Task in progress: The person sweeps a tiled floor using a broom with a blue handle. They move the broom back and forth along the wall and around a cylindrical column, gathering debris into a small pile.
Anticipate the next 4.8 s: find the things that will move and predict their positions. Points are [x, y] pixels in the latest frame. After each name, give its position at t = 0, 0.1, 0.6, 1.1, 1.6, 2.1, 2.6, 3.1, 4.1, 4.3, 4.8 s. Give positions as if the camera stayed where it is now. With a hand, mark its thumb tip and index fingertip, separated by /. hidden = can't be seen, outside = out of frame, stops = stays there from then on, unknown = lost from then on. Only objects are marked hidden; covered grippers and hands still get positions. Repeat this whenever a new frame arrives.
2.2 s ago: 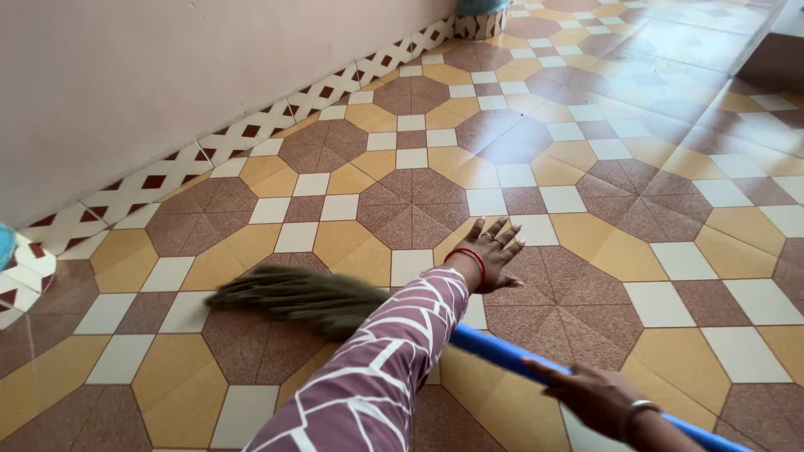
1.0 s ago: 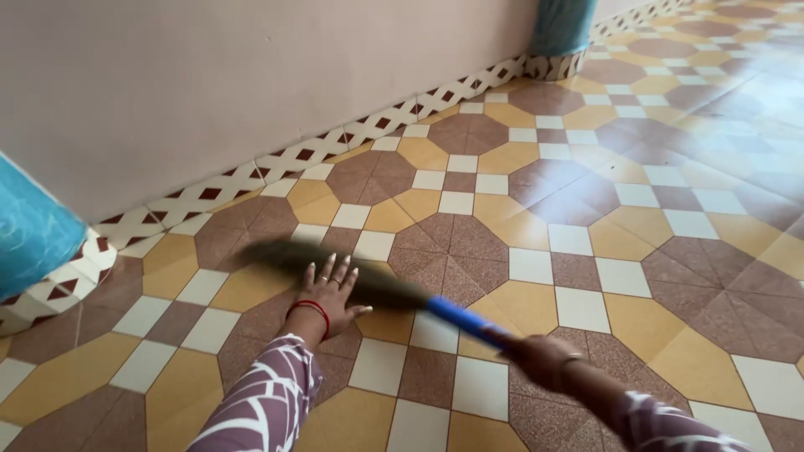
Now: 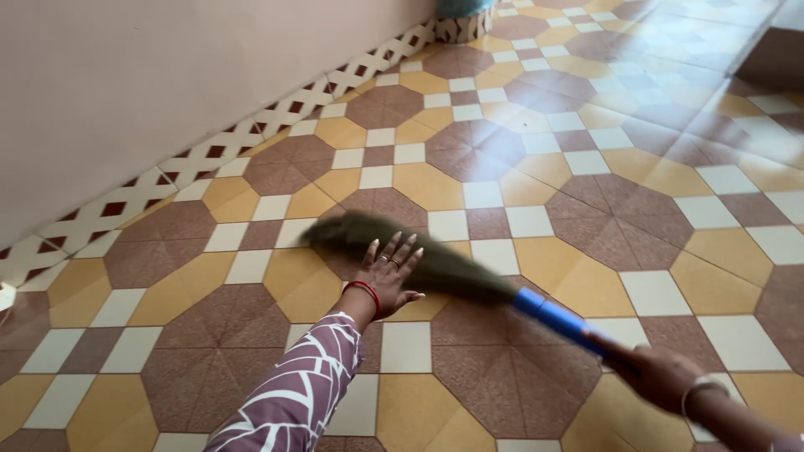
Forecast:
grass broom with blue handle: [528, 301] [563, 275] [574, 234] [635, 240] [572, 233] [640, 213] [729, 184] [732, 262] [600, 208] [643, 188] [614, 238]
left hand: [422, 295]/[419, 248] [431, 300]/[426, 254] [464, 293]/[455, 249] [479, 293]/[471, 251] [480, 259]/[470, 222] [510, 221]/[507, 191] [635, 228]/[623, 206] [592, 232]/[580, 208] [525, 220]/[520, 201] [513, 222]/[508, 202] [542, 225]/[538, 202]
right hand: [613, 370]/[592, 337] [628, 340]/[612, 309] [625, 303]/[616, 272] [690, 302]/[678, 269] [640, 297]/[621, 268] [684, 267]/[677, 239] [706, 251]/[739, 240] [670, 309]/[727, 292] [564, 258]/[603, 239] [604, 250]/[645, 234] [569, 285]/[616, 278]

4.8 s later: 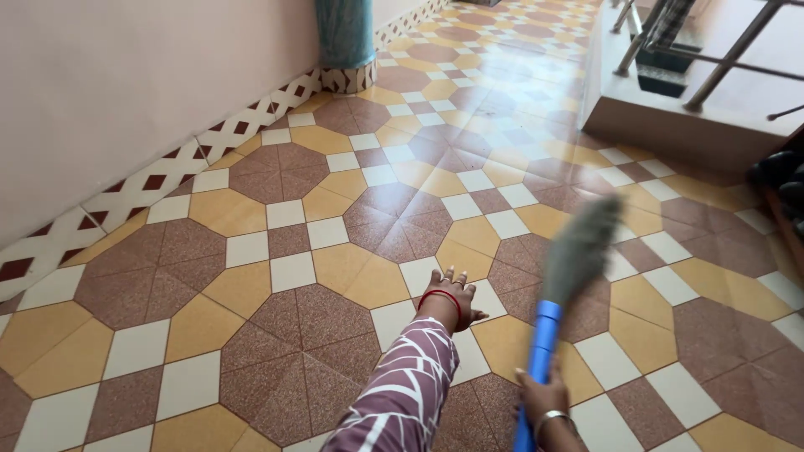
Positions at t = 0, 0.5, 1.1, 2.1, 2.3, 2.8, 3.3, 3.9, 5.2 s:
grass broom with blue handle: [549, 314] [636, 234] [600, 246] [655, 243] [590, 232] [613, 128] [550, 172] [567, 163] [552, 144]
left hand: [486, 315]/[472, 283] [462, 258]/[443, 226] [454, 214]/[432, 187] [519, 220]/[503, 196] [489, 228]/[478, 198] [500, 247]/[489, 216] [423, 205]/[401, 185] [455, 208]/[434, 192] [483, 181]/[465, 162]
right hand: [519, 374]/[557, 355] [635, 276]/[633, 281] [580, 267]/[590, 274] [634, 280]/[644, 276] [589, 278]/[597, 264] [634, 165]/[647, 163] [562, 209]/[561, 196] [567, 201]/[575, 202] [566, 187]/[566, 178]

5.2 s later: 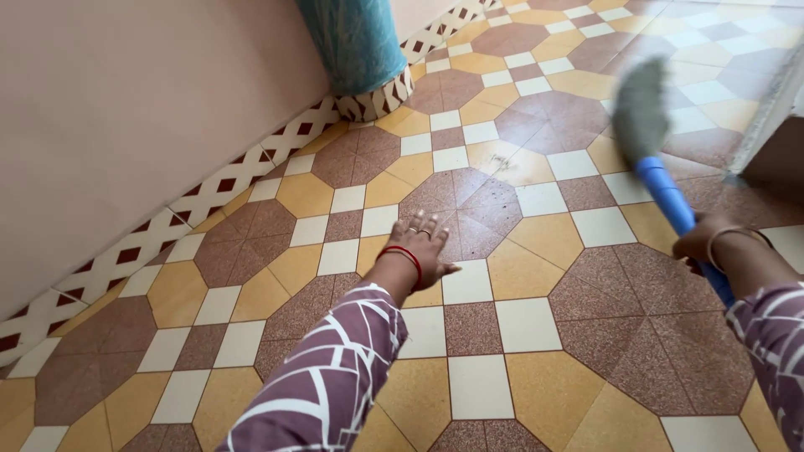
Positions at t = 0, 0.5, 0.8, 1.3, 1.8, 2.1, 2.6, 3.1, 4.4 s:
grass broom with blue handle: [652, 171] [570, 157] [695, 153] [563, 152] [523, 177] [634, 166] [516, 221] [668, 259] [465, 227]
left hand: [458, 265]/[445, 226] [450, 249]/[434, 216] [447, 251]/[432, 220] [412, 281]/[403, 249] [408, 277]/[398, 243] [384, 268]/[374, 232] [347, 264]/[344, 223] [362, 283]/[359, 247] [341, 296]/[331, 266]
right hand: [669, 255]/[681, 231] [658, 247]/[654, 202] [706, 238]/[727, 228] [604, 226]/[604, 205] [654, 248]/[621, 203] [693, 266]/[697, 213] [627, 314]/[598, 250] [733, 413]/[738, 333] [555, 310]/[525, 256]

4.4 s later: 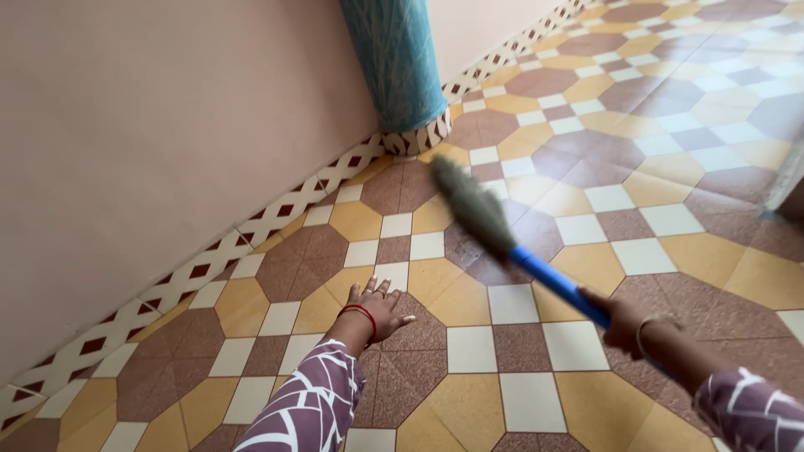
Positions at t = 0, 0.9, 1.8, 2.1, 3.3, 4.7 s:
grass broom with blue handle: [523, 259] [566, 319] [655, 287] [539, 247] [548, 192] [542, 125]
left hand: [412, 317]/[399, 290] [448, 301]/[439, 269] [485, 332]/[476, 297] [525, 298]/[512, 260] [499, 232]/[504, 202] [475, 145]/[457, 131]
right hand: [613, 341]/[581, 288] [603, 451]/[607, 391] [652, 395]/[673, 341] [567, 341]/[579, 293] [642, 287]/[627, 239] [625, 133]/[625, 135]

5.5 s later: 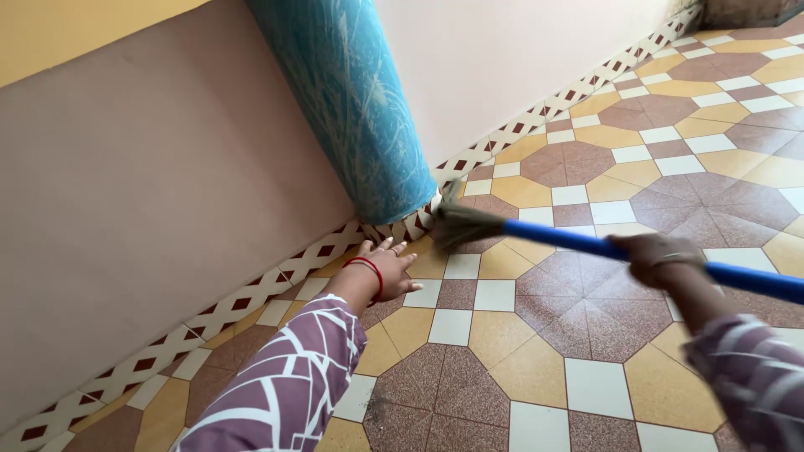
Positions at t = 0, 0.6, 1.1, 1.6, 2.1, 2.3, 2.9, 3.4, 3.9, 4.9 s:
grass broom with blue handle: [519, 229] [515, 234] [516, 218] [497, 219] [494, 238] [516, 221] [520, 234] [527, 220] [561, 206] [560, 216]
left hand: [421, 288]/[414, 256] [422, 289]/[416, 258] [420, 299]/[418, 262] [424, 293]/[417, 251] [427, 298]/[421, 256] [435, 302]/[430, 257] [437, 303]/[431, 264] [437, 305]/[433, 263] [435, 306]/[431, 264] [422, 317]/[416, 281]
right hand: [637, 255]/[614, 240] [576, 269]/[580, 251] [581, 264]/[589, 249] [562, 274]/[570, 258] [569, 272]/[575, 257] [589, 263]/[596, 247] [614, 264]/[614, 239] [617, 267]/[622, 243] [680, 279]/[687, 258] [685, 269]/[650, 248]

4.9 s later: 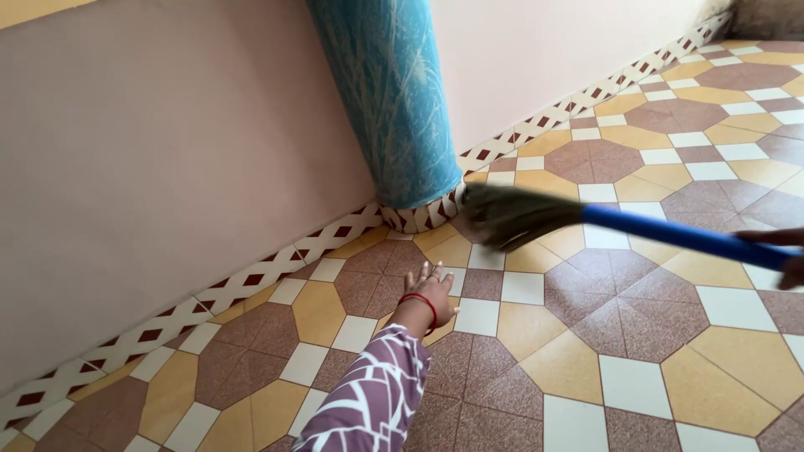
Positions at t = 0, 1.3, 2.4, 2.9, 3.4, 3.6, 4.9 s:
grass broom with blue handle: [597, 216] outside [656, 225] outside [637, 213] [583, 253] [541, 313]
left hand: [457, 309]/[450, 273] [522, 315]/[520, 276] [489, 305]/[490, 268] [479, 315]/[473, 278] [466, 324]/[457, 293] [461, 326]/[457, 295] [447, 332]/[464, 306]
right hand: [728, 275]/[690, 253] outside [726, 346]/[739, 304] outside [686, 314]/[692, 281] [669, 366]/[669, 335] [590, 401]/[586, 343]

